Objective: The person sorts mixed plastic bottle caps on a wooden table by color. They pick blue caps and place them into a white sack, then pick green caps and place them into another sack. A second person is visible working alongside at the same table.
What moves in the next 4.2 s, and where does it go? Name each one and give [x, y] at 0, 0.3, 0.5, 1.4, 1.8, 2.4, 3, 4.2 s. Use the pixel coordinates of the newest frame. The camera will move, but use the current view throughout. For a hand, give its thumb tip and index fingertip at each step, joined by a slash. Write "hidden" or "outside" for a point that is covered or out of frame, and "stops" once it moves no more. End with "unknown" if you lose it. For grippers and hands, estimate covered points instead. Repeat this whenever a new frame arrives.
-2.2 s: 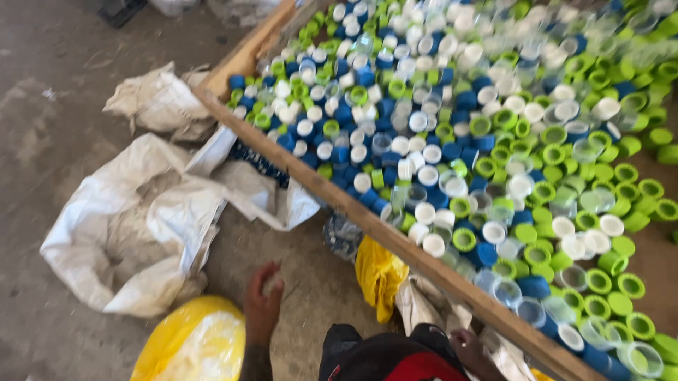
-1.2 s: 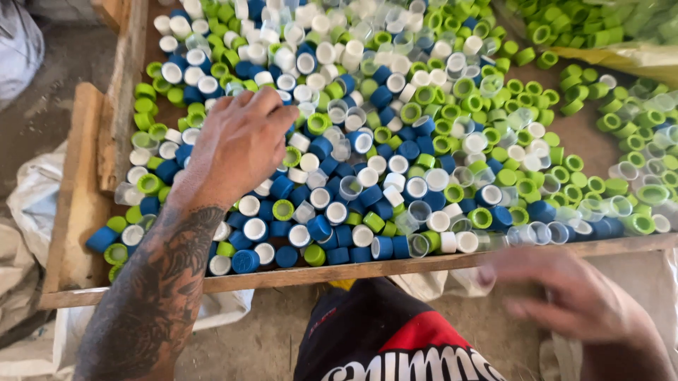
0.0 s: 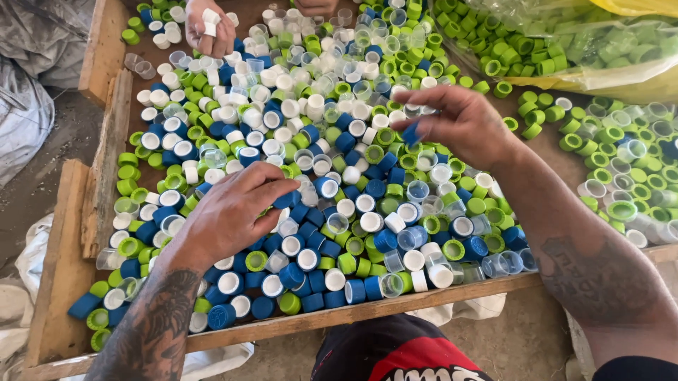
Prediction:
handful of blue bottle caps: [410, 133] [430, 136] [390, 167] [397, 176] [400, 180] [487, 86] [469, 105] hidden
small handful of blue bottle caps: [286, 199] [288, 202] [288, 202] [289, 206] [274, 191] [380, 196] [270, 151] [318, 137]
left hand: [281, 208]/[297, 185] [282, 212]/[300, 188] [282, 213]/[303, 189] [296, 216]/[305, 194] [284, 197]/[287, 185] [387, 220]/[384, 192] [294, 152]/[285, 148] [319, 154]/[325, 136]
right hand: [417, 130]/[409, 98] [414, 114]/[407, 113] [384, 181]/[383, 164] [413, 185]/[389, 178] [409, 185]/[400, 174] [509, 55]/[474, 60] [496, 57]/[464, 88] [399, 183]/[381, 160]

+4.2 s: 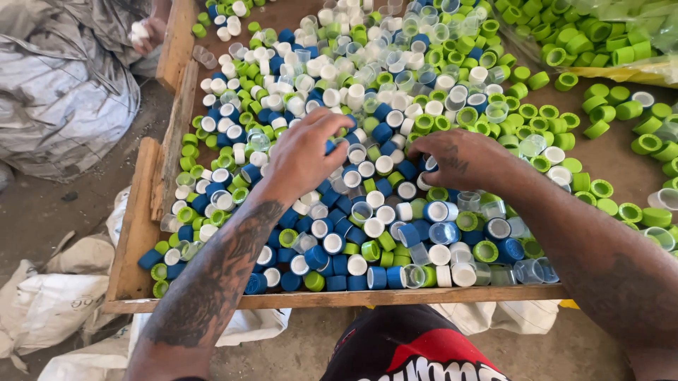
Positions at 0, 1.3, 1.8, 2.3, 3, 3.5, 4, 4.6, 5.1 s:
handful of blue bottle caps: hidden [445, 145] [404, 164] [408, 165] [392, 107] [397, 96] [426, 166] [356, 359] outside
small handful of blue bottle caps: [344, 127] [375, 104] [334, 123] [323, 123] [307, 116] [309, 111] [369, 131] outside outside
left hand: [345, 143]/[351, 126] [382, 116]/[384, 88] [343, 135]/[341, 111] [334, 134]/[330, 104] [315, 129]/[315, 98] [320, 121]/[318, 93] [373, 154]/[382, 111] outside/[283, 378] outside
right hand: [424, 177]/[409, 153] [436, 158]/[424, 140] [403, 174]/[410, 161] [406, 175]/[407, 161] [370, 109]/[380, 107] [383, 93]/[381, 91] [432, 147]/[412, 133] [354, 362]/[347, 341] outside

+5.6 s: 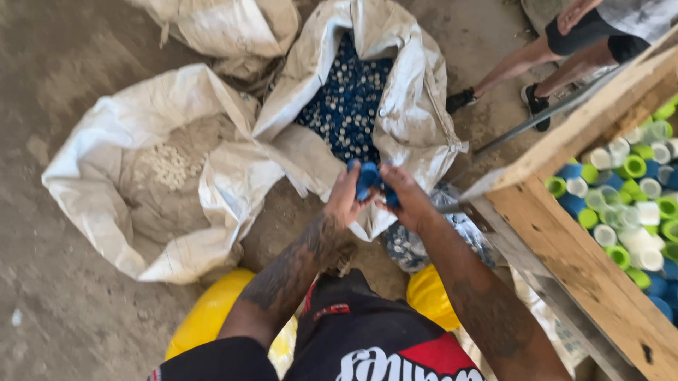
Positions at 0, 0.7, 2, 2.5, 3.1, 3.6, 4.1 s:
left hand: [358, 163]/[363, 167] [298, 227]/[295, 232] outside outside outside outside outside
right hand: [382, 169]/[379, 171] [457, 349]/[457, 344] outside outside outside outside outside

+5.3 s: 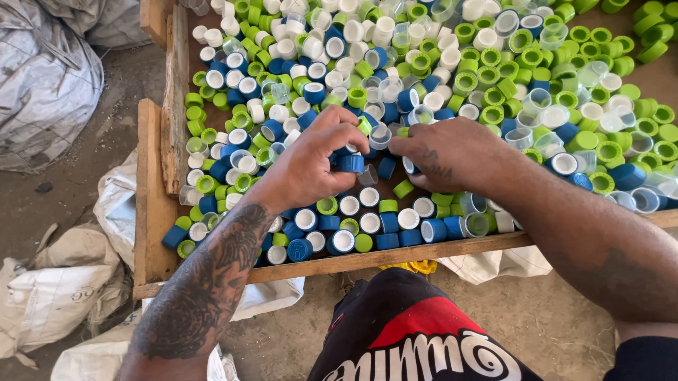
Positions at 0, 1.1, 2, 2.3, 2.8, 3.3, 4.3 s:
large handful of blue bottle caps: hidden [379, 156] [403, 155] [381, 160] [371, 160] [377, 157] [460, 58]
small handful of blue bottle caps: [349, 161] [314, 120] [325, 140] [328, 149] [318, 143] [308, 125] hidden
left hand: [356, 174]/[372, 155] [324, 136]/[324, 103] [332, 152]/[341, 114] [334, 163]/[344, 128] [325, 155]/[340, 131] [314, 123]/[324, 105] [388, 134]/[385, 135]
right hand: [415, 177]/[397, 151] [383, 181]/[362, 158] [405, 176]/[373, 151] [390, 184]/[359, 161] [379, 181]/[360, 156] [386, 179]/[358, 156] [459, 65]/[434, 32]

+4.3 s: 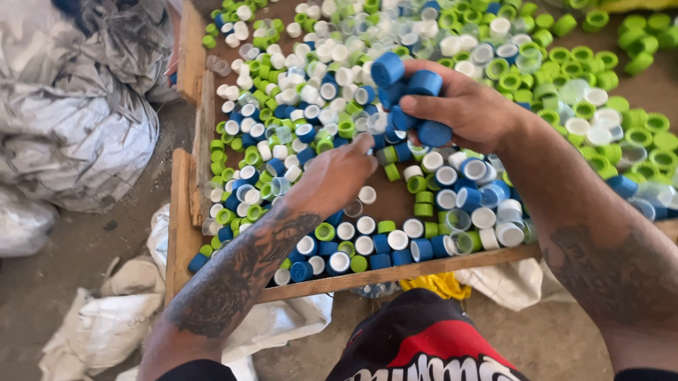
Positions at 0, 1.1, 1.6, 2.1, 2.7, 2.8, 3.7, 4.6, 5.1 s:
large handful of blue bottle caps: [409, 97] [515, 35] [630, 44] [629, 48] [632, 60] [625, 60] [640, 48] [578, 99] outside
small handful of blue bottle caps: hidden hidden hidden [389, 162] [378, 160] [384, 166] [391, 144] [279, 282] outside
left hand: [367, 165]/[365, 165] [373, 176]/[387, 166] [355, 189]/[381, 180] [372, 164]/[395, 162] [364, 176]/[392, 159] [365, 176]/[397, 164] [383, 152]/[408, 136] [289, 315]/[293, 256] outside
right hand: [406, 104]/[386, 78] [520, 35]/[496, 5] [651, 32]/outside [642, 47]/[612, 13] [643, 56]/[619, 31] [639, 56]/[622, 28] [658, 42]/[609, 13] [591, 93]/[550, 64] outside/[279, 367]

